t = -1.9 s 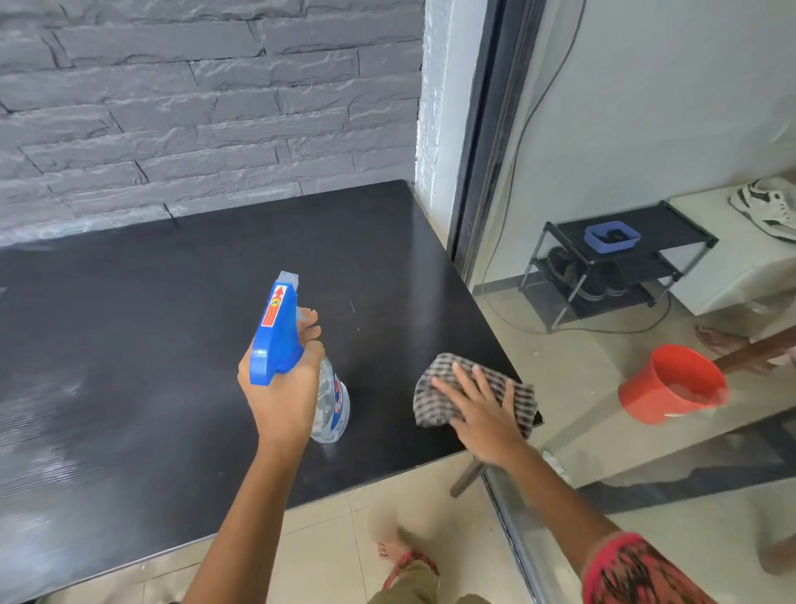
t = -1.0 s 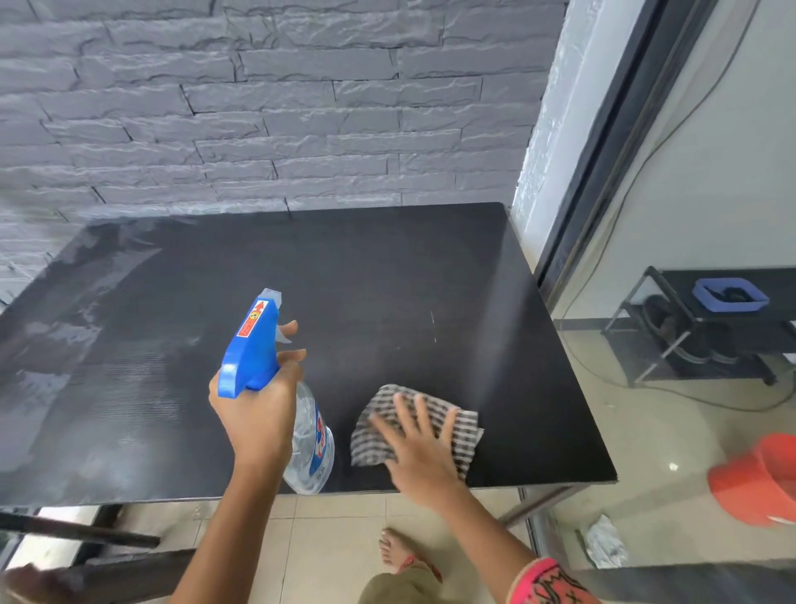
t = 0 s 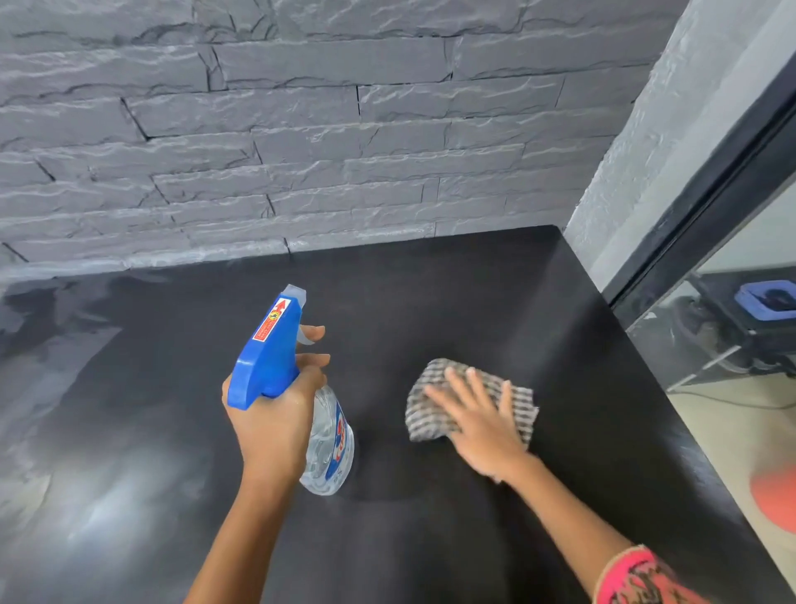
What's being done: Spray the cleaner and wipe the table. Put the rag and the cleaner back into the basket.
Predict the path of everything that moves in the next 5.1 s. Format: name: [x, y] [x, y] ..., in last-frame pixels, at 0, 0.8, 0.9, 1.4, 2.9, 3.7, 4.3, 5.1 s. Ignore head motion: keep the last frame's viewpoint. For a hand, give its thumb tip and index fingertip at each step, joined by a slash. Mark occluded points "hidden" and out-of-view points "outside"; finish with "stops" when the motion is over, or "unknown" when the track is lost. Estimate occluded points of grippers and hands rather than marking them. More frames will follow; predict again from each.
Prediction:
clear spray bottle with blue trigger: [298, 396] [262, 415] [257, 452] outside hidden outside outside outside
checkered rag: [471, 406] [518, 416] [561, 411] [367, 544] outside outside outside outside
left hand: [305, 369]/[310, 338] [274, 396]/[274, 364] [269, 425]/[267, 393] outside unknown
right hand: [453, 412]/[436, 370] [498, 434]/[487, 385] [525, 418]/[528, 375] outside/[311, 577] outside outside outside outside

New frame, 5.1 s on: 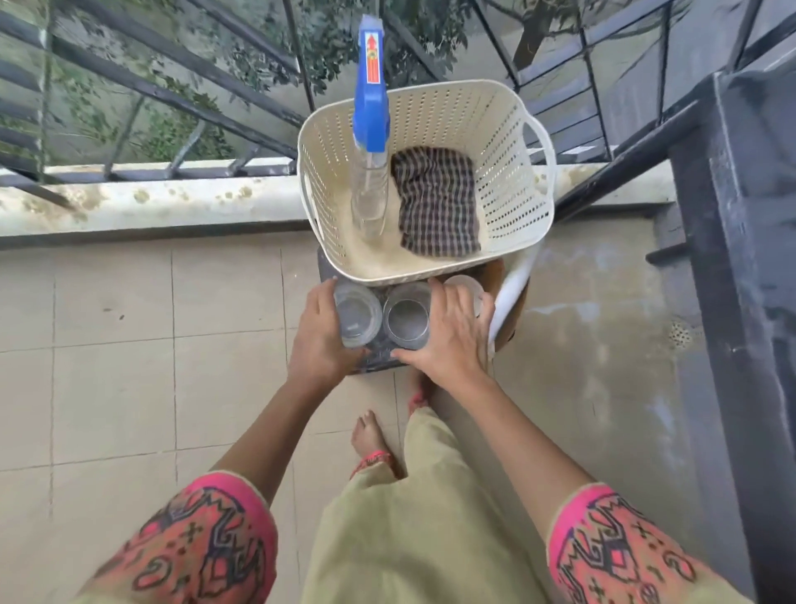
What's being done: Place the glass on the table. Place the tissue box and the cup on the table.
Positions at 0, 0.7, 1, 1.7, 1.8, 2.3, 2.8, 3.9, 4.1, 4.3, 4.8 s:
clear drinking glass: [353, 315] [436, 294] hidden hidden hidden outside outside outside stops
diamond-patterned drinking glass: [409, 318] [651, 296] hidden hidden hidden outside outside outside stops
wooden holder with white tissues: [510, 296] [510, 296] [510, 296] [510, 296] [510, 296] [510, 296] [510, 296] [510, 296] [510, 296] [510, 296] [513, 281]
left hand: [373, 346]/[335, 277] [557, 387]/[430, 199] unknown
right hand: [390, 349]/[434, 282] [598, 348]/[794, 230] unknown

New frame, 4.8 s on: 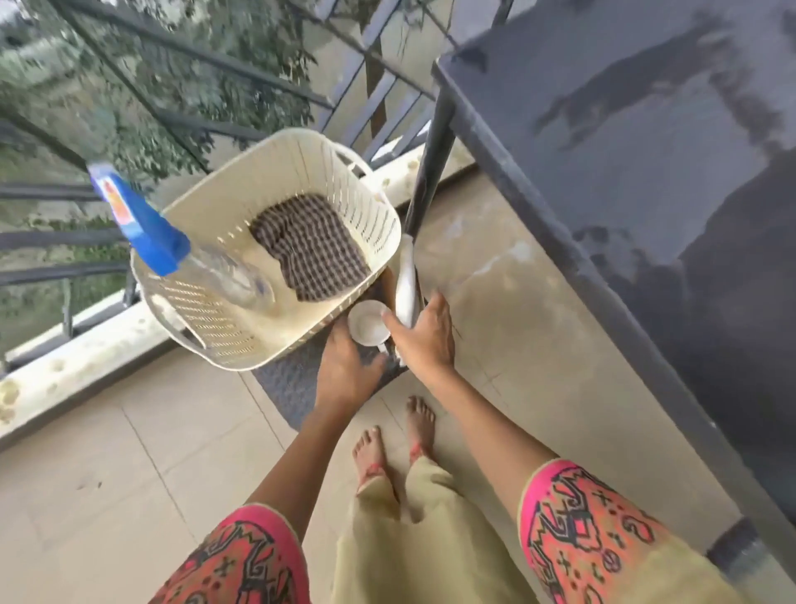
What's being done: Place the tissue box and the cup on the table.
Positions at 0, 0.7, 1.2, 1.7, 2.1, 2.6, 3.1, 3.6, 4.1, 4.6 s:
small white cup: [369, 324] [387, 341] outside hidden hidden outside outside outside outside outside
wooden holder with white tissues: [404, 289] [437, 310] hidden hidden hidden outside outside outside stops
left hand: [385, 354]/[352, 314] [422, 354]/[377, 324] outside unknown
right hand: [384, 310]/[432, 292] [427, 322]/[458, 314] unknown

